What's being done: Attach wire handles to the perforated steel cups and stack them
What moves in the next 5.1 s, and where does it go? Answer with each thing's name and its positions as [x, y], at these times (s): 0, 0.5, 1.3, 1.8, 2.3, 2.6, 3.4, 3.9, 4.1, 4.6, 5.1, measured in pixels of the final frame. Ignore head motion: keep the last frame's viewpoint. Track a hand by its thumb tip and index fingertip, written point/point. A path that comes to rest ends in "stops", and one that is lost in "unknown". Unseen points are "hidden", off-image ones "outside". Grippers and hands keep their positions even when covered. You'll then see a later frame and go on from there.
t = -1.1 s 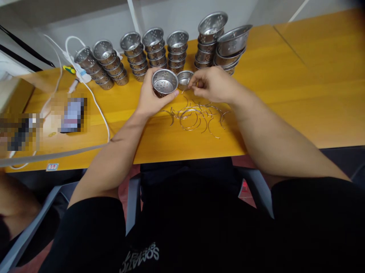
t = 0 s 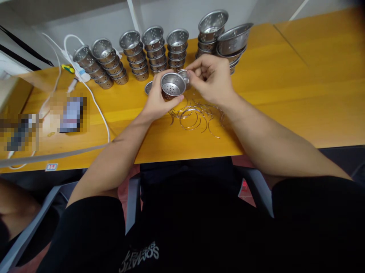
perforated steel cup: [173, 86] [173, 88] [171, 88] [174, 89] [174, 88] [174, 88] [170, 84] [175, 73] [187, 56] [185, 74] [185, 73]
perforated steel cup: [149, 89] [149, 89] [149, 89] [149, 89] [149, 89] [149, 89] [149, 89] [149, 89] [149, 89] [155, 87] [158, 86]
curved wire handle: [185, 71] [182, 79] [179, 85] [178, 90] [178, 89] [177, 90] [171, 88] hidden hidden hidden hidden
left hand: [183, 97]/[173, 73] [185, 101]/[173, 78] [177, 98]/[175, 80] [185, 101]/[177, 80] [185, 99]/[177, 79] [184, 99]/[177, 79] [182, 90]/[171, 67] [178, 86]/[169, 65] [164, 81]/[160, 61] [163, 83]/[155, 70] [166, 91]/[153, 68]
right hand: [177, 72]/[181, 70] [174, 81]/[177, 81] [176, 90]/[175, 84] [176, 93]/[184, 89] [174, 90]/[181, 91] [173, 93]/[175, 92] [172, 98]/[165, 90] [178, 88]/[176, 80] [187, 68]/[188, 68] [182, 87]/[182, 77] [182, 91]/[181, 88]

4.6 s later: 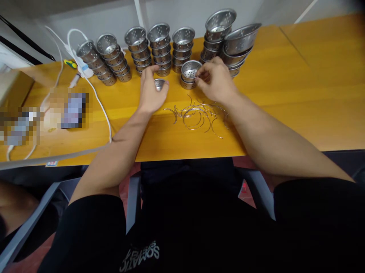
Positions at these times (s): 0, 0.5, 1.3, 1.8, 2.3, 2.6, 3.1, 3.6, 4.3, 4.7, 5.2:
perforated steel cup: [160, 85] [162, 84] [168, 83] [168, 82] [169, 83] [170, 84] [176, 87] [181, 89] [180, 92] [179, 91] [177, 87]
curved wire handle: hidden hidden [188, 109] [190, 106] [191, 100] [191, 77] [186, 76] [186, 81] [184, 90] [183, 91] [183, 87]
left hand: [167, 81]/[158, 68] [169, 90]/[157, 66] [173, 93]/[163, 71] [178, 92]/[164, 74] unknown
right hand: [186, 86]/[186, 76] [187, 90]/[185, 87] [192, 107]/[189, 108] [195, 107]/[195, 104] [193, 106]/[193, 101] [183, 88]/[192, 78] [179, 82]/[184, 83] [177, 81]/[178, 80] [176, 92]/[190, 87] [176, 96]/[190, 88] [180, 88]/[186, 81]

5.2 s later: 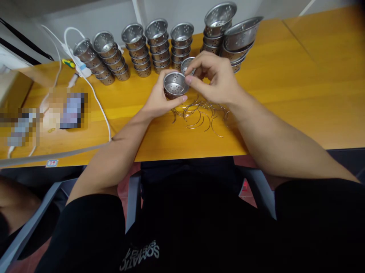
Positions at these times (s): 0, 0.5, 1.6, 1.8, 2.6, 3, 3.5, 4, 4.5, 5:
perforated steel cup: [187, 65] [187, 65] [187, 65] [187, 65] [192, 69] [194, 70] [203, 64] [197, 66] stops
perforated steel cup: [176, 86] [174, 85] [193, 48] [193, 57] [194, 57] [196, 60] [209, 56] [203, 56] stops
left hand: [184, 100]/[178, 75] [179, 101]/[174, 72] [180, 91]/[172, 66] [180, 94]/[171, 75] [176, 92]/[169, 74] [172, 88]/[167, 73] [173, 90]/[168, 77] [173, 92]/[169, 78] [171, 86]/[167, 75] [168, 90]/[168, 76]
right hand: [178, 86]/[184, 79] [178, 92]/[176, 88] [186, 72]/[190, 68] [189, 71]/[193, 69] [174, 90]/[168, 78] [173, 94]/[168, 85] [178, 89]/[182, 82] [181, 84]/[178, 72] [188, 51]/[179, 37] [181, 54]/[182, 42]

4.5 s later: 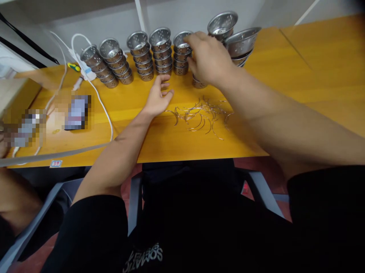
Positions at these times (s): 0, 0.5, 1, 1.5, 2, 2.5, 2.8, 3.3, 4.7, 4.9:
perforated steel cup: [182, 41] [180, 44] [180, 29] [169, 83] [170, 86] [171, 86] [171, 84] [169, 84] [174, 87] [177, 89]
curved wire handle: hidden hidden hidden hidden [193, 109] [191, 108] [191, 84] [201, 64] [192, 79] [189, 78]
left hand: [173, 89]/[169, 79] [170, 93]/[171, 80] [175, 89]/[169, 76] [179, 89]/[169, 72] [180, 93]/[170, 75] [181, 93]/[171, 75] [180, 93]/[169, 73] [182, 95]/[170, 77] [186, 98]/[175, 77] [186, 100]/[178, 80]
right hand: [191, 57]/[182, 44] [183, 59]/[185, 48] [182, 49]/[182, 43] [179, 95]/[175, 92] [198, 107]/[193, 107] [191, 105]/[188, 105] [188, 86]/[190, 85] [207, 63]/[208, 66] [184, 87]/[192, 86] [181, 85]/[188, 85]

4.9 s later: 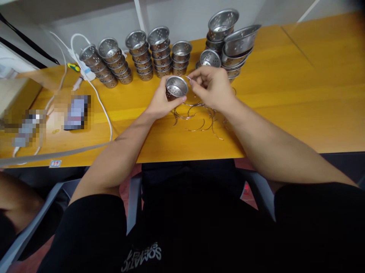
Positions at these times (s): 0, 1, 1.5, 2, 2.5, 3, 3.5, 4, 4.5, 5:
perforated steel cup: [176, 88] [179, 91] [180, 91] [176, 91] [179, 91] [179, 91] [175, 87] [176, 88] [191, 62] [213, 49]
curved wire handle: [188, 77] [187, 84] [184, 89] [182, 92] [182, 93] [181, 93] [175, 90] hidden hidden hidden
left hand: [186, 100]/[178, 79] [188, 105]/[181, 82] [192, 105]/[182, 82] [185, 101]/[182, 85] [189, 104]/[183, 83] [186, 105]/[183, 82] [183, 99]/[176, 78] [181, 103]/[178, 77] [182, 93]/[176, 69] [180, 97]/[176, 77]
right hand: [179, 84]/[187, 85] [179, 88]/[185, 89] [177, 88]/[182, 83] [176, 92]/[186, 89] [184, 95]/[188, 92] [181, 98]/[188, 93] [182, 91]/[182, 85] [178, 105]/[176, 95] [189, 79]/[190, 76] [204, 63]/[205, 64]

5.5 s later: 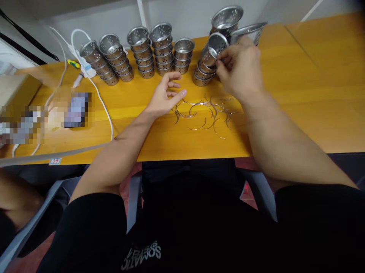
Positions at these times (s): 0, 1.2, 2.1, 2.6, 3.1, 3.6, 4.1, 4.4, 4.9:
perforated steel cup: [184, 48] [184, 48] [181, 48] [179, 47] [172, 79] [173, 82] [174, 82] [172, 84] [171, 79]
curved wire handle: hidden hidden hidden hidden hidden [192, 108] [188, 101] [191, 101] [193, 91]
left hand: [182, 93]/[180, 77] [183, 93]/[181, 80] [177, 87]/[173, 76] [178, 86]/[174, 76] [184, 87]/[174, 68] [181, 88]/[172, 72] [182, 91]/[173, 71] [184, 93]/[172, 76] [175, 95]/[169, 69]
right hand: [205, 64]/[213, 65] [182, 106]/[179, 90] unknown

